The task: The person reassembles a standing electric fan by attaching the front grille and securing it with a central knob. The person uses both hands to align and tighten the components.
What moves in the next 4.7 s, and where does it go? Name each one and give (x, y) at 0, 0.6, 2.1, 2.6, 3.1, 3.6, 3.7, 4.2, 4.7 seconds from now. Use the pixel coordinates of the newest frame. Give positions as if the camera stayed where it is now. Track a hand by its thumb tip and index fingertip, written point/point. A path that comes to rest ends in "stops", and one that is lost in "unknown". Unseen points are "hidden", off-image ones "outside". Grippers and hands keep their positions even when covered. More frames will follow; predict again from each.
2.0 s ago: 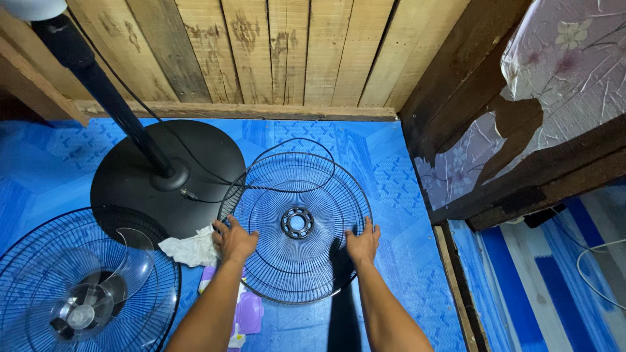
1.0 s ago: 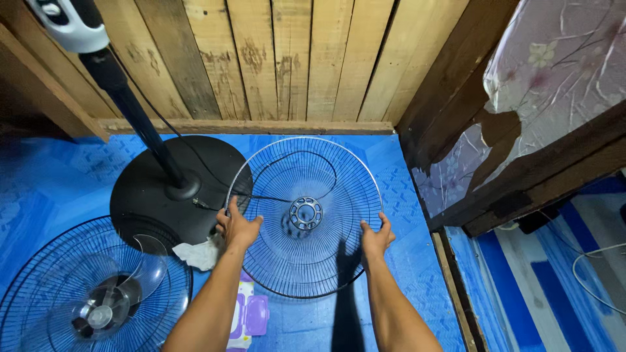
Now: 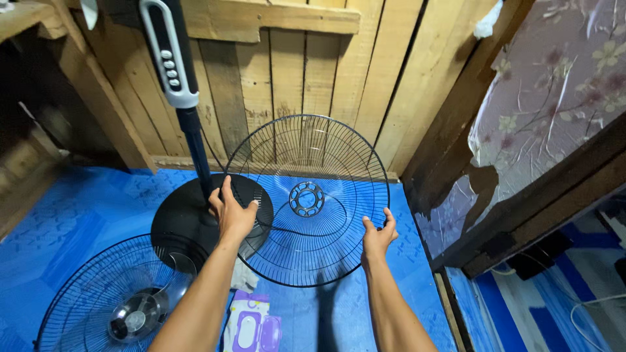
black wire fan grille with open center hub: (306, 199) (276, 170) (175, 115) (147, 97) (126, 83) (110, 77) (103, 74) (80, 49) (67, 44)
left hand: (256, 204)/(227, 176) (209, 178)/(163, 144) (37, 87)/outside outside outside outside outside outside outside
right hand: (363, 219)/(386, 210) (347, 195)/(373, 184) (286, 169)/(301, 157) (258, 159)/(275, 151) (248, 151)/(253, 144) (244, 149)/(244, 146) (242, 151)/(243, 148) (227, 153)/(229, 149) (221, 153)/(230, 146)

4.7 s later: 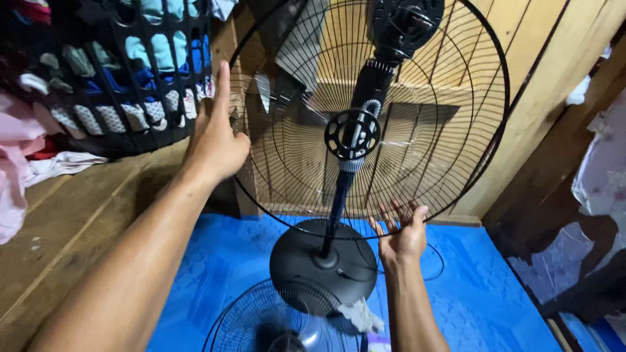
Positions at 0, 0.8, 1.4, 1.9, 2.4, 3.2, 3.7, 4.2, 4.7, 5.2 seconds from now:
black wire fan grille with open center hub: (352, 135) (365, 128) (376, 121) (392, 95) (405, 76) (407, 54) (409, 45) (417, 34) (415, 28) (411, 30)
left hand: (237, 137)/(217, 61) (259, 134)/(227, 81) (257, 132)/(227, 72) (276, 142)/(235, 88) (259, 118)/(242, 49) (257, 106)/(234, 42) (263, 86)/(242, 18) (274, 69)/(259, 1) (275, 63)/outside (277, 65)/outside
right hand: (424, 205)/(409, 198) (436, 194)/(419, 188) (450, 193)/(429, 184) (459, 179)/(439, 169) (482, 148)/(492, 132) (510, 110)/(510, 96) (526, 104)/(517, 90) (533, 96)/(527, 82) (527, 87)/(522, 74) (518, 85)/(513, 73)

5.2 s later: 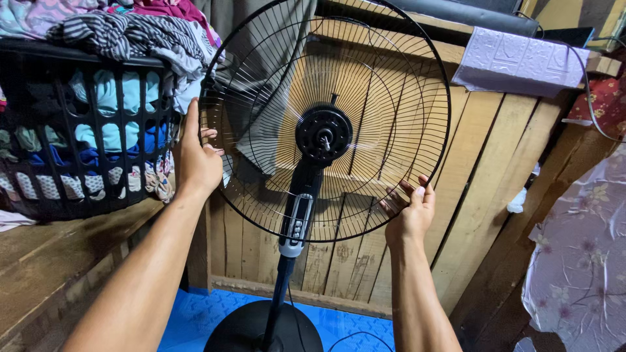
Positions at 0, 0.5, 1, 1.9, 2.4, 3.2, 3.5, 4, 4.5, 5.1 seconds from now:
left hand: (204, 150)/(193, 96) (210, 148)/(195, 93) (214, 153)/(191, 100) (264, 201)/(261, 191) (262, 200)/(261, 194) (264, 202)/(262, 197) (271, 201)/(255, 196) (272, 193)/(201, 178) (293, 181)/(235, 141) (298, 186)/(274, 123)
right hand: (423, 187)/(420, 176) (424, 187)/(422, 176) (422, 187)/(422, 178) (421, 186)/(422, 179) (396, 191)/(430, 178) (394, 198)/(426, 185) (390, 194)/(431, 183) (387, 185)/(442, 168) (384, 180)/(439, 160) (334, 180)/(369, 147)

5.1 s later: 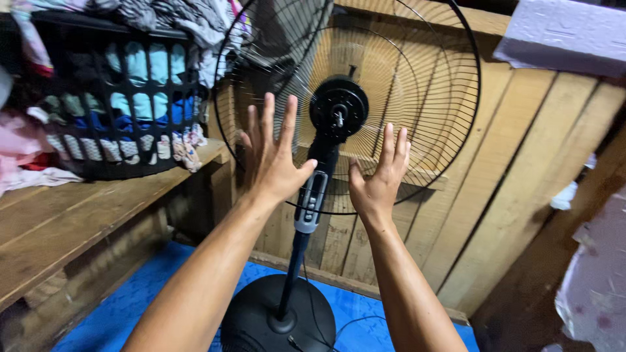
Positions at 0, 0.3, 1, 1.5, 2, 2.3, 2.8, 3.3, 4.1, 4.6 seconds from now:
left hand: (314, 164)/(290, 97) (323, 175)/(297, 107) (292, 201)/(266, 131) (274, 228)/(250, 167) (257, 257)/(236, 200) (250, 269)/(227, 216) (232, 286)/(211, 233) (223, 311)/(207, 259) outside/(191, 327) outside/(195, 351)
right hand: (352, 160)/(390, 125) (338, 163)/(368, 127) (318, 185)/(342, 146) (299, 224)/(320, 189) (285, 248)/(303, 213) (277, 260)/(292, 226) (251, 276)/(264, 241) (241, 296)/(253, 261) outside/(232, 323) outside

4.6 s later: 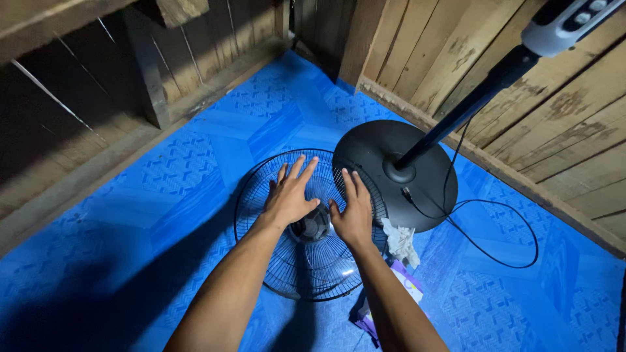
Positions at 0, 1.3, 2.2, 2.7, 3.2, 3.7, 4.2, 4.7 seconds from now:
black plastic ring knob: (310, 224) (314, 220) (349, 181) (395, 157) (460, 128) outside outside hidden
left hand: (317, 203)/(316, 157) (308, 232)/(309, 214) (347, 184)/(343, 153) (380, 158)/(383, 131) (426, 123)/(438, 98) (568, 42)/(584, 11) outside outside
right hand: (331, 201)/(345, 169) (317, 230)/(322, 209) (345, 199)/(359, 167) (378, 177)/(405, 133) (430, 151)/(472, 96) (574, 96)/outside outside unknown

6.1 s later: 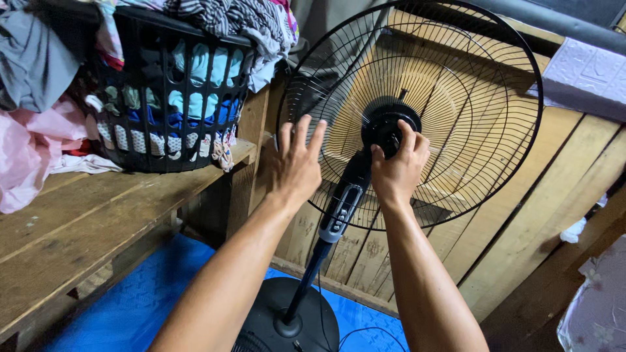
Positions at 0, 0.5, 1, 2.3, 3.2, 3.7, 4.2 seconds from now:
left hand: (306, 162)/(321, 125) (290, 154)/(272, 110) (291, 154)/(293, 154) (295, 152)/(297, 148) (296, 152)/(300, 154) (293, 145)/(298, 148) (292, 142)/(296, 145)
right hand: (374, 149)/(401, 121) (373, 144)/(401, 118) (375, 146)/(399, 116) (374, 142)/(399, 119) (372, 140)/(399, 118) (371, 143)/(395, 118) (368, 137)/(397, 118)

